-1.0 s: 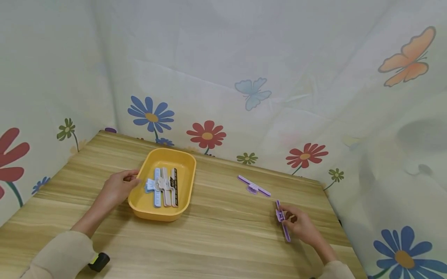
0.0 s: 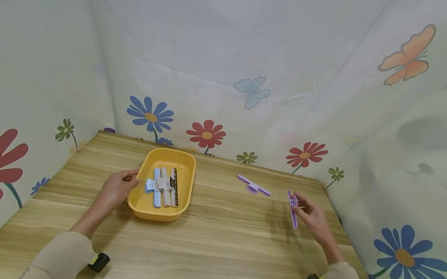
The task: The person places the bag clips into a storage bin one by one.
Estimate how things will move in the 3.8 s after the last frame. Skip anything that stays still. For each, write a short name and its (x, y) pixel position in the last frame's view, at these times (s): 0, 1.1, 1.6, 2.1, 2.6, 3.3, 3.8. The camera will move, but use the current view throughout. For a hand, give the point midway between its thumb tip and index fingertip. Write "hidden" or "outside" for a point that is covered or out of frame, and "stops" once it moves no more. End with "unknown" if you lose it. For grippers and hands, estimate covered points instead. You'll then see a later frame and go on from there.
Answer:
purple bag clip: (293, 206) (292, 201) (284, 194) (274, 188) (267, 184) (253, 179) (242, 174)
right hand: (286, 198) (286, 191) (278, 186) (268, 180) (261, 176) (248, 172) (238, 168)

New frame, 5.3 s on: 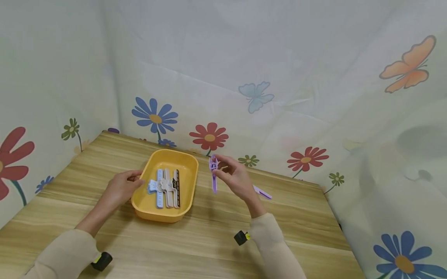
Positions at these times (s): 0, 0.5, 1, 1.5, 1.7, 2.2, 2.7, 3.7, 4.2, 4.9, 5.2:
purple bag clip: (214, 170) (204, 170) (194, 170) (186, 170) (184, 169) (181, 168) (180, 170) (179, 183) (178, 187) (181, 192) (183, 193)
right hand: (210, 163) (200, 162) (190, 162) (181, 162) (180, 161) (177, 160) (176, 162) (176, 172) (174, 177) stops

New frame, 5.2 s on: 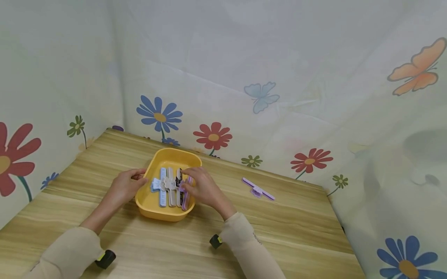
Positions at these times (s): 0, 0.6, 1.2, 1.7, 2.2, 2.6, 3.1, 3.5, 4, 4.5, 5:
right hand: (179, 177) (182, 170) (190, 160) (204, 162) (219, 167) (230, 171) (243, 175) (253, 180) (257, 182) (258, 185) (256, 187)

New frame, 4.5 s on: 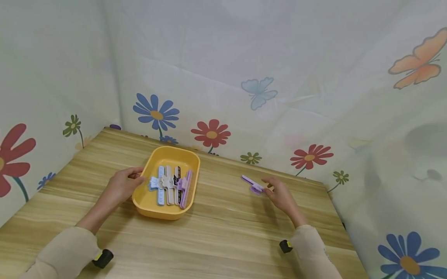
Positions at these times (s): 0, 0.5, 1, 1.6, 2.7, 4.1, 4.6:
purple bag clip: (258, 187) (258, 187) (258, 187) (259, 183) (256, 185) (264, 186) (277, 181)
right hand: (257, 183) (255, 184) (251, 187) (250, 187) (246, 188) (251, 182) (260, 176)

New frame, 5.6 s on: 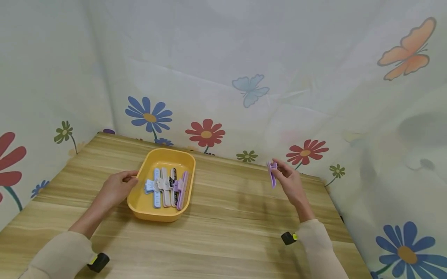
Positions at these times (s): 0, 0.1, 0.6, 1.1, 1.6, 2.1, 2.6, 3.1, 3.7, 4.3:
purple bag clip: (272, 172) (272, 172) (274, 170) (273, 169) (268, 167) (262, 164) (254, 162) (245, 162) (234, 160) (222, 159)
right hand: (267, 163) (268, 163) (270, 161) (269, 160) (263, 158) (257, 156) (249, 155) (240, 154) (229, 152) (218, 151)

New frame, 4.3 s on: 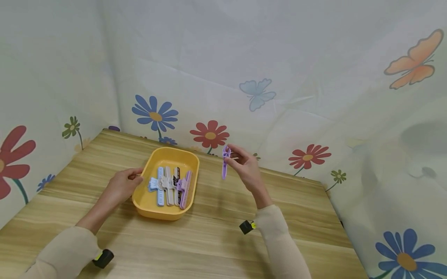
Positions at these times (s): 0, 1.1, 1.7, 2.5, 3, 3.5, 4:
purple bag clip: (226, 160) (201, 161) (188, 162) (173, 163) (163, 166) (155, 171) (152, 174)
right hand: (222, 152) (198, 153) (186, 154) (171, 155) (161, 157) (153, 161) (151, 164)

